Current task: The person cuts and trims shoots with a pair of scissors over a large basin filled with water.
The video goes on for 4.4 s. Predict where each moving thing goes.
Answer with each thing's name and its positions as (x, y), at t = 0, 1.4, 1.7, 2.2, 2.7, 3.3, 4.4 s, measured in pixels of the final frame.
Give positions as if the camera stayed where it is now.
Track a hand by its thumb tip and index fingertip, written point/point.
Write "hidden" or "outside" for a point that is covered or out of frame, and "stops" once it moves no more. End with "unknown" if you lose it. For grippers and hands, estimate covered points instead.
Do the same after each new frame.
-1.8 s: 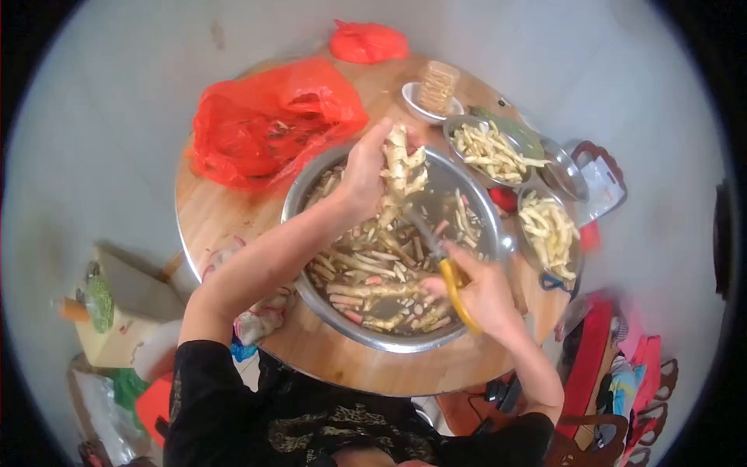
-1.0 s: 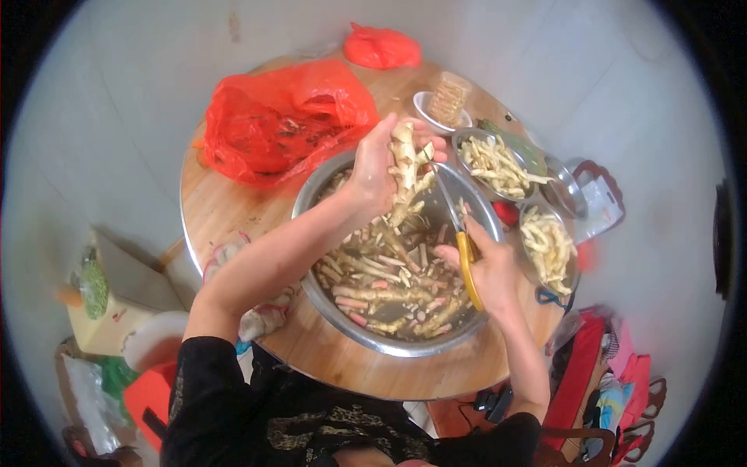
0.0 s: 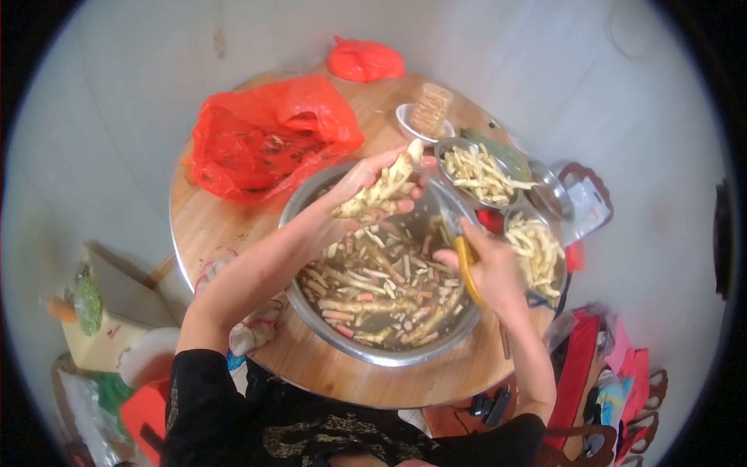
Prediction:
yellow-handled scissors: (459, 239) (435, 251) (436, 251) (412, 263) (409, 268) (409, 280) (431, 234)
pale branched ginger shoot: (385, 184) (373, 177) (379, 177) (378, 175) (379, 174) (373, 172) (390, 178)
left hand: (404, 147)/(432, 166) (385, 136)/(418, 154) (385, 129)/(412, 137) (365, 125)/(392, 125) (359, 122)/(379, 123) (348, 125)/(378, 131) (393, 158)/(404, 157)
right hand: (436, 263)/(460, 222) (413, 268)/(424, 246) (419, 263)/(415, 260) (392, 277)/(402, 259) (393, 280)/(409, 249) (389, 306)/(402, 263) (411, 248)/(434, 217)

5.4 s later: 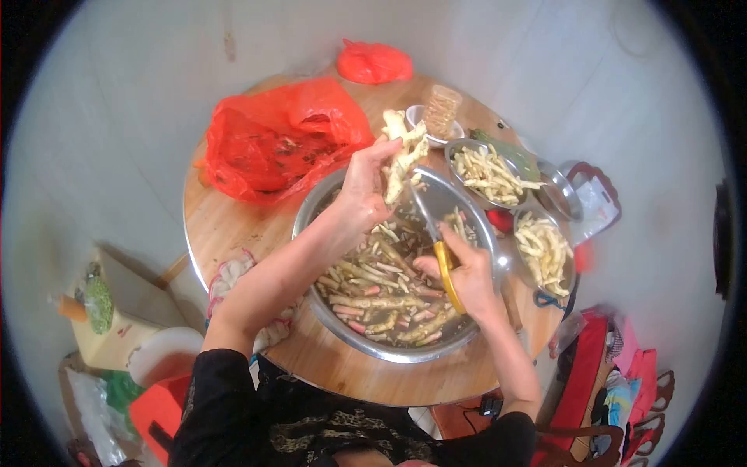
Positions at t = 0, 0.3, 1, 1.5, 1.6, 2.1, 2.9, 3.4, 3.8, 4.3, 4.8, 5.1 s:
yellow-handled scissors: (439, 244) (442, 245) (451, 250) (436, 266) (437, 263) (464, 239) (426, 262) (444, 239) (464, 220) (451, 233) (476, 223) (463, 232)
pale branched ginger shoot: (402, 158) (401, 154) (397, 155) (410, 176) (411, 174) (407, 166) (406, 166) (399, 163) (405, 166) stops
left hand: (398, 138)/(411, 139) (394, 134)/(411, 138) (391, 141)/(414, 143) (411, 166)/(432, 175) (412, 165)/(433, 174) (396, 136)/(430, 152) (394, 135)/(418, 156) (380, 135)/(406, 150) (391, 136)/(420, 148) (395, 141)/(427, 150) (402, 140)/(422, 156) (396, 137)/(415, 152)
right hand: (411, 269)/(431, 226) (419, 267)/(437, 227) (430, 276)/(449, 228) (423, 288)/(439, 240) (425, 288)/(441, 239) (438, 263)/(459, 223) (411, 282)/(428, 236) (419, 258)/(436, 221) (437, 241)/(453, 215) (430, 258)/(443, 222) (456, 229)/(459, 221) (440, 245)/(456, 217)

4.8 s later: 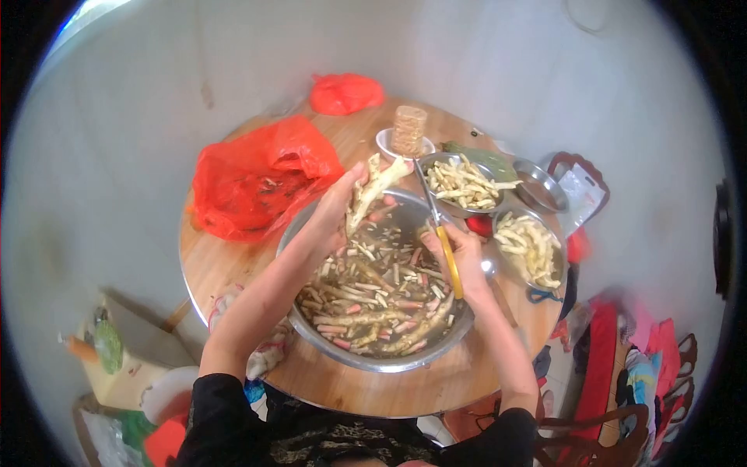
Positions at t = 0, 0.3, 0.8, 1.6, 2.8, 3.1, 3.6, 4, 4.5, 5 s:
yellow-handled scissors: (441, 231) (429, 241) (414, 262) (429, 244) (421, 257) (439, 237) (424, 249) (425, 256) (415, 267) (440, 283)
pale branched ginger shoot: (373, 189) (370, 188) (365, 191) (376, 197) (387, 191) (393, 192) (386, 189) (385, 191) (393, 204) (391, 210)
left hand: (359, 166)/(381, 177) (353, 164)/(373, 174) (347, 160)/(376, 177) (366, 165)/(389, 192) (373, 172)/(394, 186) (380, 184)/(372, 153) (368, 172)/(366, 149) (364, 161)/(385, 156) (378, 182)/(386, 163) (388, 246)/(382, 225)
right hand: (422, 239)/(426, 232) (407, 257)/(422, 229) (401, 276)/(417, 243) (416, 255)/(417, 261) (408, 274)/(415, 255) (435, 239)/(419, 244) (405, 265)/(427, 236) (439, 244)/(399, 268) (401, 275)/(412, 259) (434, 302)/(455, 282)

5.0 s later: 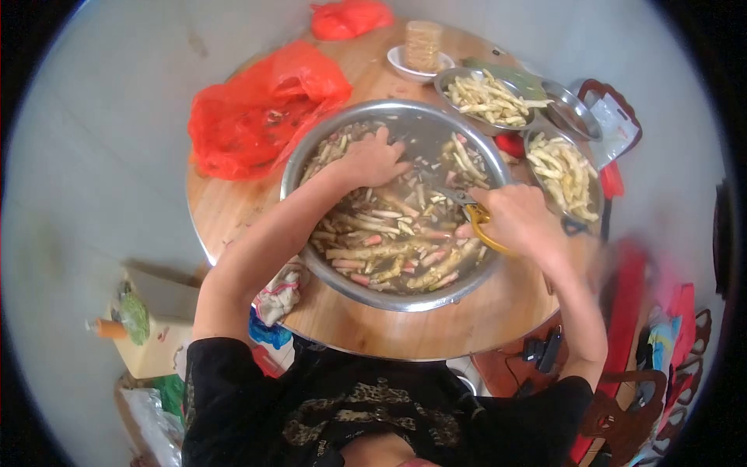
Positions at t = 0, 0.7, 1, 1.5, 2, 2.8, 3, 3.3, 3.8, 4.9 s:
yellow-handled scissors: (470, 207) (458, 202) (461, 189) (459, 164) (471, 179) (448, 211) (474, 174) (464, 187) (444, 209) (451, 208)
pale branched ginger shoot: (407, 120) (405, 130) (395, 124) (387, 113) (368, 106) (396, 135) (399, 145) (397, 140) (394, 127) (393, 126)
left hand: (409, 165)/(401, 143) (391, 92)/(425, 115) (385, 88)/(418, 103) (373, 88)/(405, 88) (351, 78)/(384, 84) (379, 86)/(429, 112) (377, 84)/(440, 122) (365, 79)/(436, 120) (348, 72)/(422, 101) (350, 68)/(424, 103)
right hand: (464, 229)/(488, 205) (445, 228)/(451, 191) (442, 212)/(458, 172) (433, 191)/(453, 151) (460, 197)/(485, 160) (437, 244)/(448, 195) (460, 207)/(475, 161) (449, 219)/(463, 170) (440, 230)/(432, 224) (441, 237)/(452, 191)

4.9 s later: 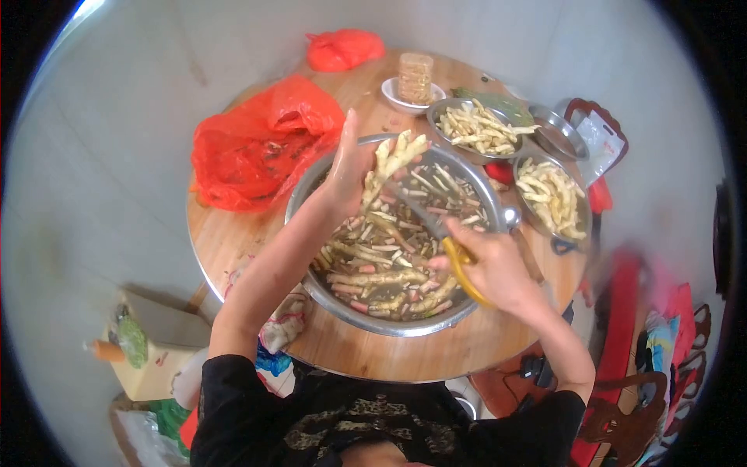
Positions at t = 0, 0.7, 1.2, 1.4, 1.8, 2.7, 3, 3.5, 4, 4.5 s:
yellow-handled scissors: (446, 239) (427, 247) (423, 244) (426, 244) (460, 250) (446, 248) (432, 244) (446, 241) (436, 239) (447, 242)
pale branched ginger shoot: (391, 163) (390, 155) (381, 151) (379, 149) (382, 152) (388, 160) (386, 159) (397, 173) (395, 167) (389, 168)
left hand: (352, 109)/(419, 140) (367, 113)/(419, 133) (343, 102)/(404, 115) (345, 106)/(403, 118) (398, 186)/(398, 170) (393, 140)/(420, 125) (389, 142)/(412, 124) (399, 143)/(424, 151) (397, 152)/(405, 152) (391, 147)/(404, 148)
right hand: (437, 265)/(446, 223) (416, 263)/(412, 251) (414, 260)/(420, 229) (421, 260)/(418, 245) (456, 265)/(476, 248) (437, 272)/(435, 241) (422, 270)/(420, 241) (443, 258)/(453, 222) (434, 259)/(440, 221) (444, 263)/(452, 225)

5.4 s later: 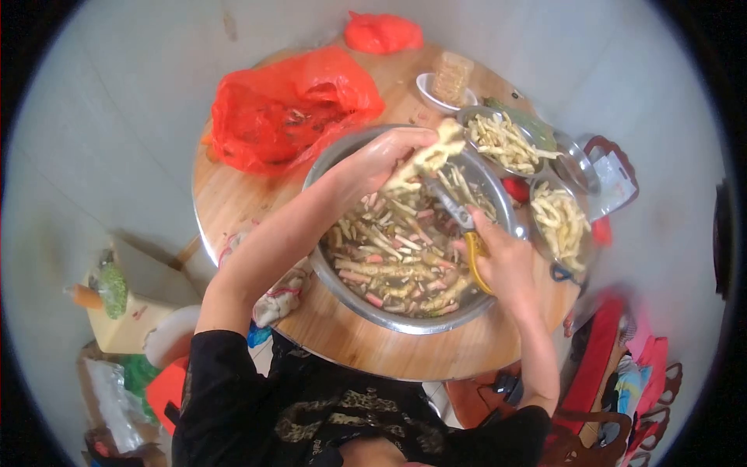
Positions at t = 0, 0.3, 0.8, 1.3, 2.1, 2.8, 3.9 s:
yellow-handled scissors: (470, 231) (493, 216) (490, 250) (500, 246) (492, 226) (522, 205) (500, 157)
pale branched ginger shoot: (426, 158) (420, 155) (413, 170) (431, 168) (437, 161) (420, 158) (457, 157)
left hand: (432, 136)/(448, 144) (424, 128)/(436, 138) (417, 170)/(411, 164) (439, 153)/(457, 158) (436, 140)/(450, 131) (420, 143)/(435, 149) (459, 185)/(447, 198)
right hand: (460, 246)/(473, 207) (473, 231)/(495, 205) (487, 267)/(503, 248) (487, 266)/(496, 231) (480, 242)/(484, 215) (505, 209)/(519, 187) (475, 158)/(478, 151)

